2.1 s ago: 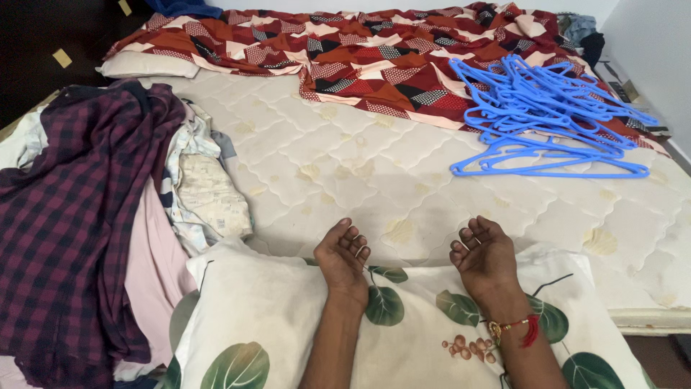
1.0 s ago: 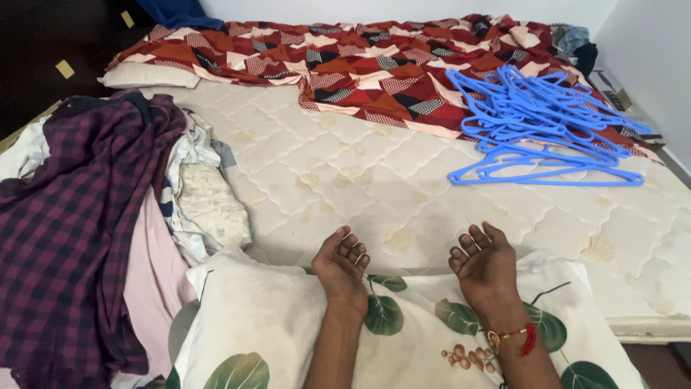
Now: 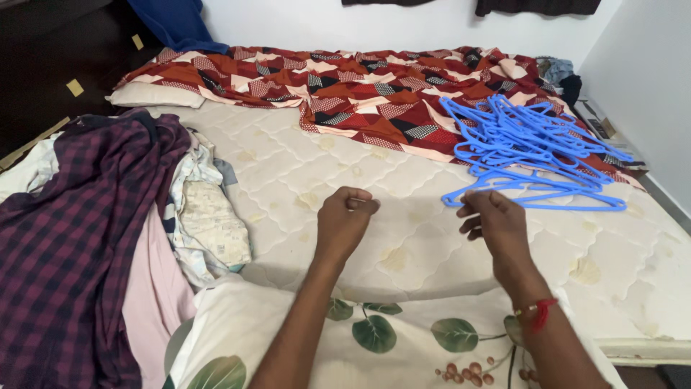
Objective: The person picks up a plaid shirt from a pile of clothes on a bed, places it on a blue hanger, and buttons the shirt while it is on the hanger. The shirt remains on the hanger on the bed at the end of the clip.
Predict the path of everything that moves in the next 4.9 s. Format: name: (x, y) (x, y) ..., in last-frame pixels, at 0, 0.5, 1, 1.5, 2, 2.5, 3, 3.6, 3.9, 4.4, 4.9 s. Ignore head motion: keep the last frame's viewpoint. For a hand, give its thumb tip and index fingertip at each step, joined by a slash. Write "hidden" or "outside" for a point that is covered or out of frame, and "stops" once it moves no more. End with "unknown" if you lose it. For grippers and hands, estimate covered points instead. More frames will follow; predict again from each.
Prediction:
purple plaid shirt: (81, 240) (81, 240) (81, 240) (81, 240) (81, 240) (81, 240) (53, 203) (49, 203) (60, 219) (228, 216) (244, 237)
blue plastic hanger: (545, 194) (545, 194) (545, 194) (511, 158) (428, 176) stops
blue plastic hanger: (524, 190) (524, 190) (524, 190) (495, 153) (409, 163) stops
left hand: (376, 202)/(369, 198) (332, 263)/(329, 232) (334, 289)/(321, 248) (333, 287)/(323, 247) (331, 263)/(330, 244) (148, 223)/(111, 203) (81, 226)/(13, 228) (30, 199)/(16, 205) (147, 126)/(140, 122) (411, 242)/(409, 229) (416, 274)/(413, 279)
right hand: (473, 195)/(463, 202) (427, 199)/(433, 198) (431, 201)/(415, 183) (470, 209)/(463, 192) (428, 220)/(433, 213) (394, 277)/(398, 254) (398, 280)/(404, 262) (398, 272)/(400, 259) (393, 270)/(400, 249) (418, 236)/(418, 223) (408, 260)/(398, 247)

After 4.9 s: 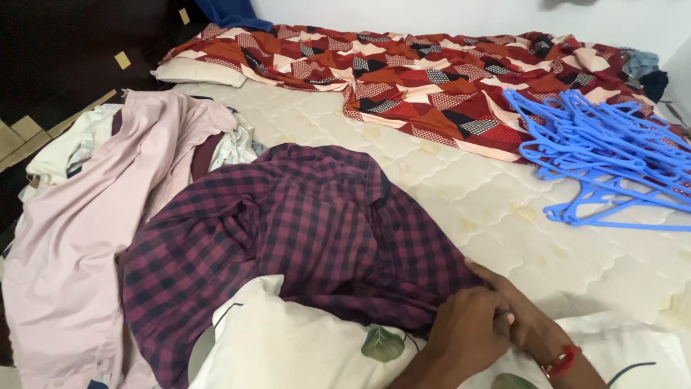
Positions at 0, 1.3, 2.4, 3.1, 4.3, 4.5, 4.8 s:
purple plaid shirt: (297, 243) (300, 248) (315, 262) (436, 261) (437, 276) (428, 288) (441, 289)
left hand: (508, 318)/(503, 323) (367, 243)/(350, 232) (504, 327)/(526, 310) (417, 254)/(433, 199) (385, 225)/(355, 172) (489, 281)/(451, 201) (475, 243)/(466, 238)
right hand: (480, 287)/(466, 268) (538, 267)/(546, 267) (492, 322)/(484, 289) (613, 220)/(601, 222) (533, 242)/(538, 218) (495, 263)/(494, 236) (487, 282)/(503, 255)

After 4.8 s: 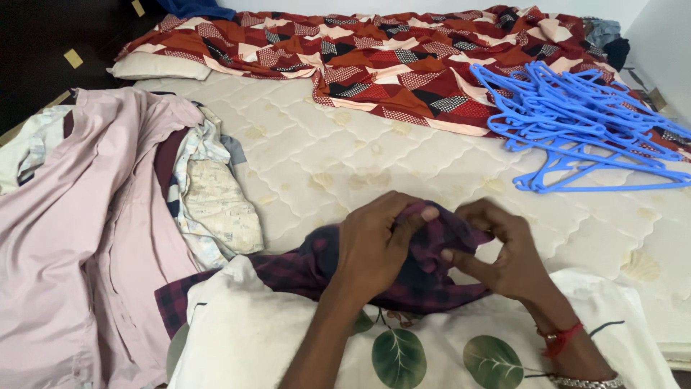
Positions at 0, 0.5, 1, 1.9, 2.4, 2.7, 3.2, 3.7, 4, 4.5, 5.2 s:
purple plaid shirt: (405, 265) (402, 254) (399, 252) (391, 243) (429, 233) (449, 229) (432, 240) (444, 257) (466, 237) (465, 237) (457, 246)
left hand: (430, 215)/(423, 212) (368, 173)/(377, 181) (387, 184)/(392, 193) (296, 161)/(295, 178) (305, 172)/(313, 203) (283, 168)/(291, 181) (353, 181)/(344, 177) (469, 244)/(449, 195) (411, 256)/(400, 229) (391, 197)/(375, 192) (422, 256)/(433, 216)
right hand: (451, 254)/(464, 226) (455, 259)/(448, 225) (454, 224)/(456, 209) (513, 245)/(509, 240) (644, 175)/(657, 170) (629, 191)/(651, 180) (520, 236)/(540, 205) (462, 220)/(460, 209) (581, 197)/(571, 173) (611, 190)/(619, 173) (503, 209)/(492, 209)

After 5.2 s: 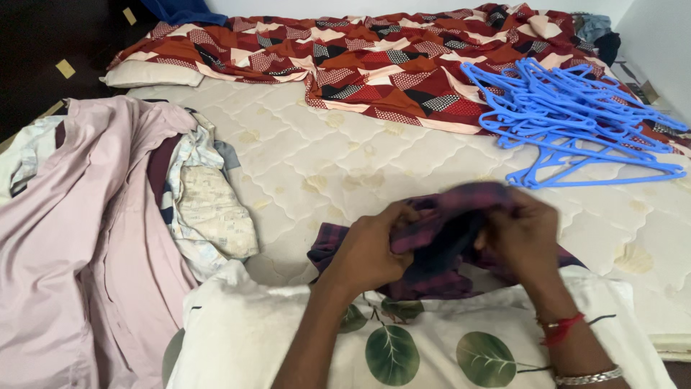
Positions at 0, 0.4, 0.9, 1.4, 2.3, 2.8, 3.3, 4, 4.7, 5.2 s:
purple plaid shirt: (443, 243) (481, 234) (482, 231) (457, 223) (413, 209) (427, 252) (412, 249) (413, 237) (435, 260) (420, 223)
left hand: (408, 255)/(418, 215) (383, 256)/(381, 239) (468, 279)/(442, 256) (374, 186)/(376, 191) (160, 171)/(149, 170) (463, 246)/(434, 182) (360, 203)/(374, 193) (318, 179)/(320, 164) (288, 219)/(288, 214) (341, 163)/(309, 127)
right hand: (487, 206)/(477, 206) (677, 175)/(655, 148) (646, 166)/(601, 146) (597, 174)/(592, 164) (647, 146)/(655, 129) (462, 209)/(465, 188) (481, 254)/(475, 229) (506, 198)/(495, 216) (572, 230)/(587, 231) (527, 183)/(545, 152)

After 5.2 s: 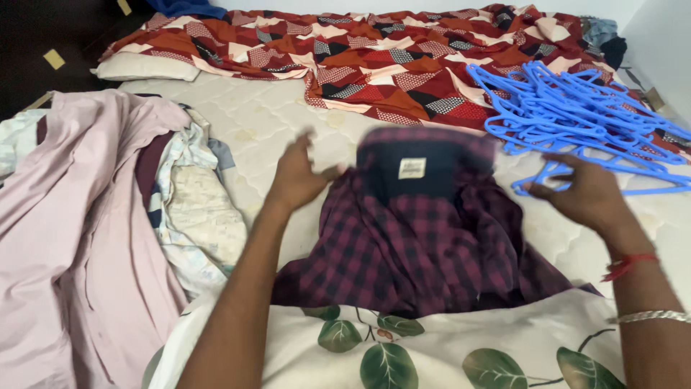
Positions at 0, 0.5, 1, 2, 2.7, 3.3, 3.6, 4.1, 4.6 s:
purple plaid shirt: (421, 232) (421, 244) (428, 242) (424, 220) (433, 222) (430, 236) (434, 240) stops
left hand: (340, 171)/(308, 133) (335, 233)/(321, 228) (295, 215)/(278, 201) (367, 258)/(366, 221) (319, 210)/(325, 202) (287, 256)/(287, 242) (348, 280)/(350, 275) (354, 262)/(361, 256) (357, 245)/(361, 247)
right hand: (532, 192)/(550, 159) (526, 258)/(521, 249) (613, 223)/(638, 215) (476, 257)/(493, 208) (656, 200)/(638, 198) (610, 229)/(617, 214) (518, 277)/(519, 247) (524, 261)/(527, 255) (520, 246)/(518, 242)

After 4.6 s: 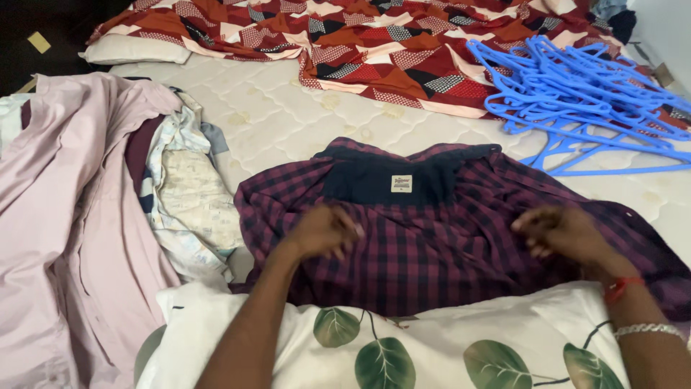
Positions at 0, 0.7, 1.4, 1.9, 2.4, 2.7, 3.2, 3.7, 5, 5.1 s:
blue plastic hanger: (613, 158) (613, 158) (613, 158) (628, 155) (644, 142) (642, 122) (492, 117) (393, 176) (383, 173) (383, 169)
left hand: (350, 234)/(353, 236) (316, 187)/(300, 180) (375, 244)/(363, 214) (373, 255)/(354, 228) (374, 240)/(355, 221) (366, 231)/(350, 215) (387, 220)/(368, 194) (400, 206)/(383, 175) (359, 189)/(340, 163) (360, 187)/(339, 163)
right hand: (518, 235)/(517, 230) (488, 188)/(495, 184) (548, 203)/(553, 158) (554, 191)/(562, 172) (627, 149)/(640, 151) (636, 127)/(646, 127) (523, 131)/(536, 125) (400, 223)/(405, 186) (595, 145)/(603, 127) (592, 151)/(598, 124)

